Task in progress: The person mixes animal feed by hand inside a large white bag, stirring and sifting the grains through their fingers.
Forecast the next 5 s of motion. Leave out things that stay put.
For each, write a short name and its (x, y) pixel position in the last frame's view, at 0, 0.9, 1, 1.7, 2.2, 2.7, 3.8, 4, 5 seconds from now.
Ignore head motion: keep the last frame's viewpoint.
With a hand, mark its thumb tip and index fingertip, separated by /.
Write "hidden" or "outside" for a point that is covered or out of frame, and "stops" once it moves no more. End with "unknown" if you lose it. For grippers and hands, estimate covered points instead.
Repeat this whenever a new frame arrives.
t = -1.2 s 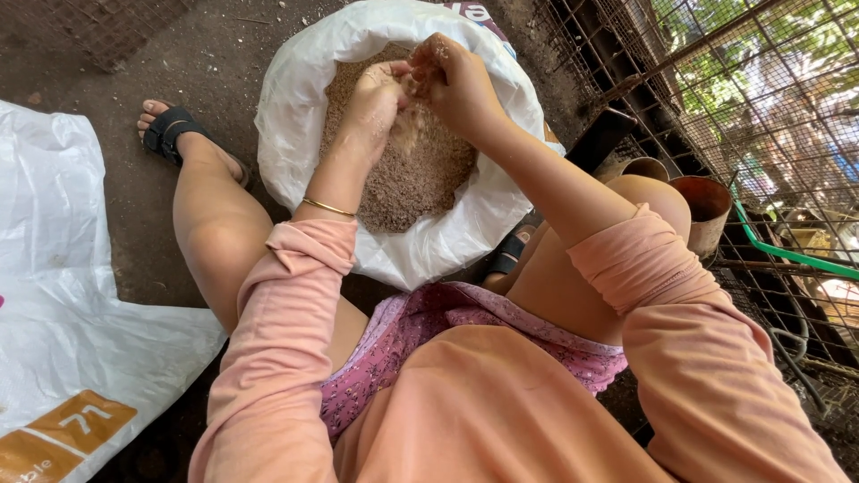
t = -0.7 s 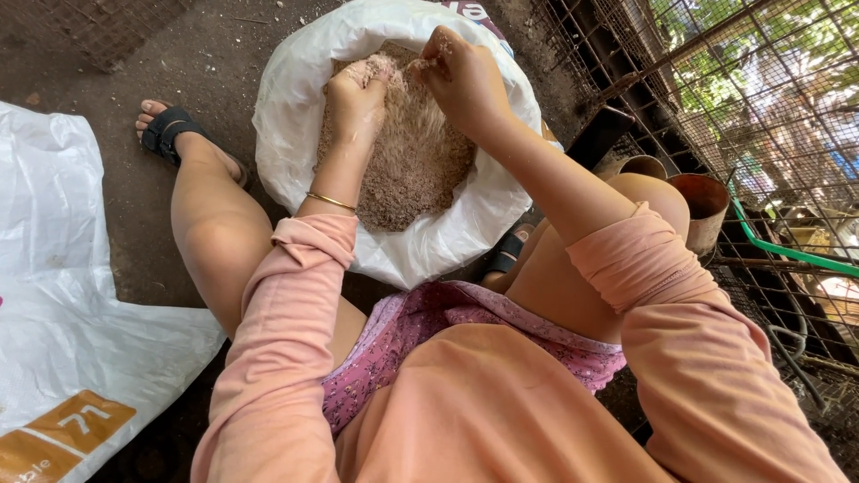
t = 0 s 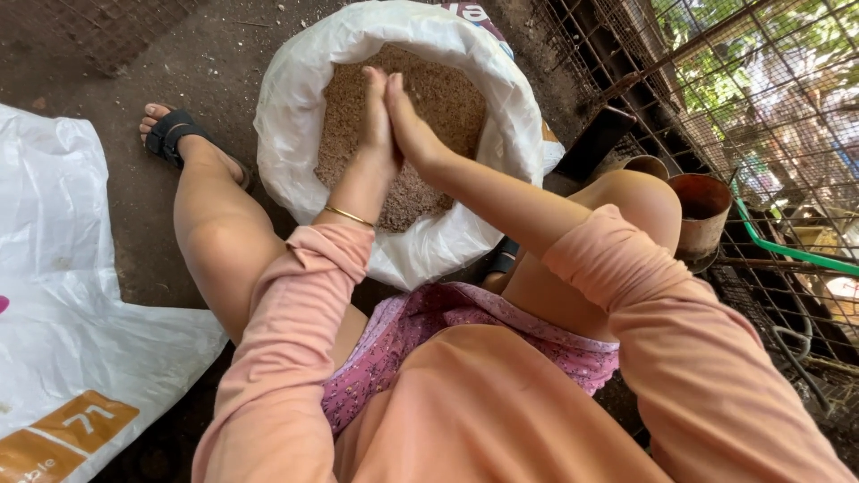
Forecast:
left hand: (393, 101)/(388, 112) (418, 131)/(384, 134) (414, 120)/(381, 128) (385, 68)/(386, 100) (388, 78)/(395, 101) (376, 63)/(377, 95) (376, 59)/(394, 77) (381, 68)/(394, 80) (386, 62)/(385, 70)
right hand: (399, 68)/(378, 69) (413, 182)/(414, 195) (402, 154)/(416, 165) (416, 75)/(423, 70) (409, 79)/(408, 84) (406, 69)/(417, 80) (415, 42)/(421, 79) (421, 33)/(424, 65) (411, 38)/(425, 77)

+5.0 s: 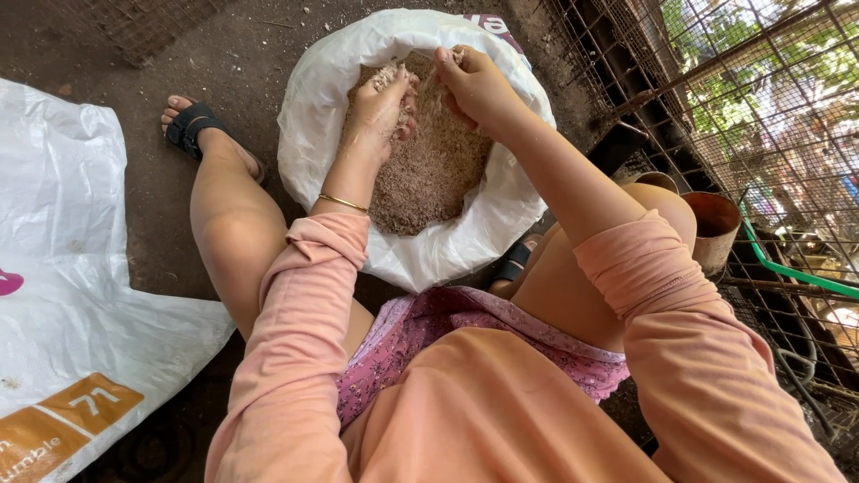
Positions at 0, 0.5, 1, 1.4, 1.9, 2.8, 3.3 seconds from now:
left hand: (408, 71)/(405, 79) (390, 80)/(397, 78) (403, 80)/(386, 78) (403, 78)/(409, 85) (398, 118)/(419, 73) (420, 70)/(411, 78) (421, 68)/(424, 80)
right hand: (435, 50)/(445, 88) (444, 73)/(444, 70) (433, 52)/(461, 75) (445, 53)/(431, 71) (454, 80)/(434, 62) (442, 40)/(450, 80) (434, 45)/(452, 94)

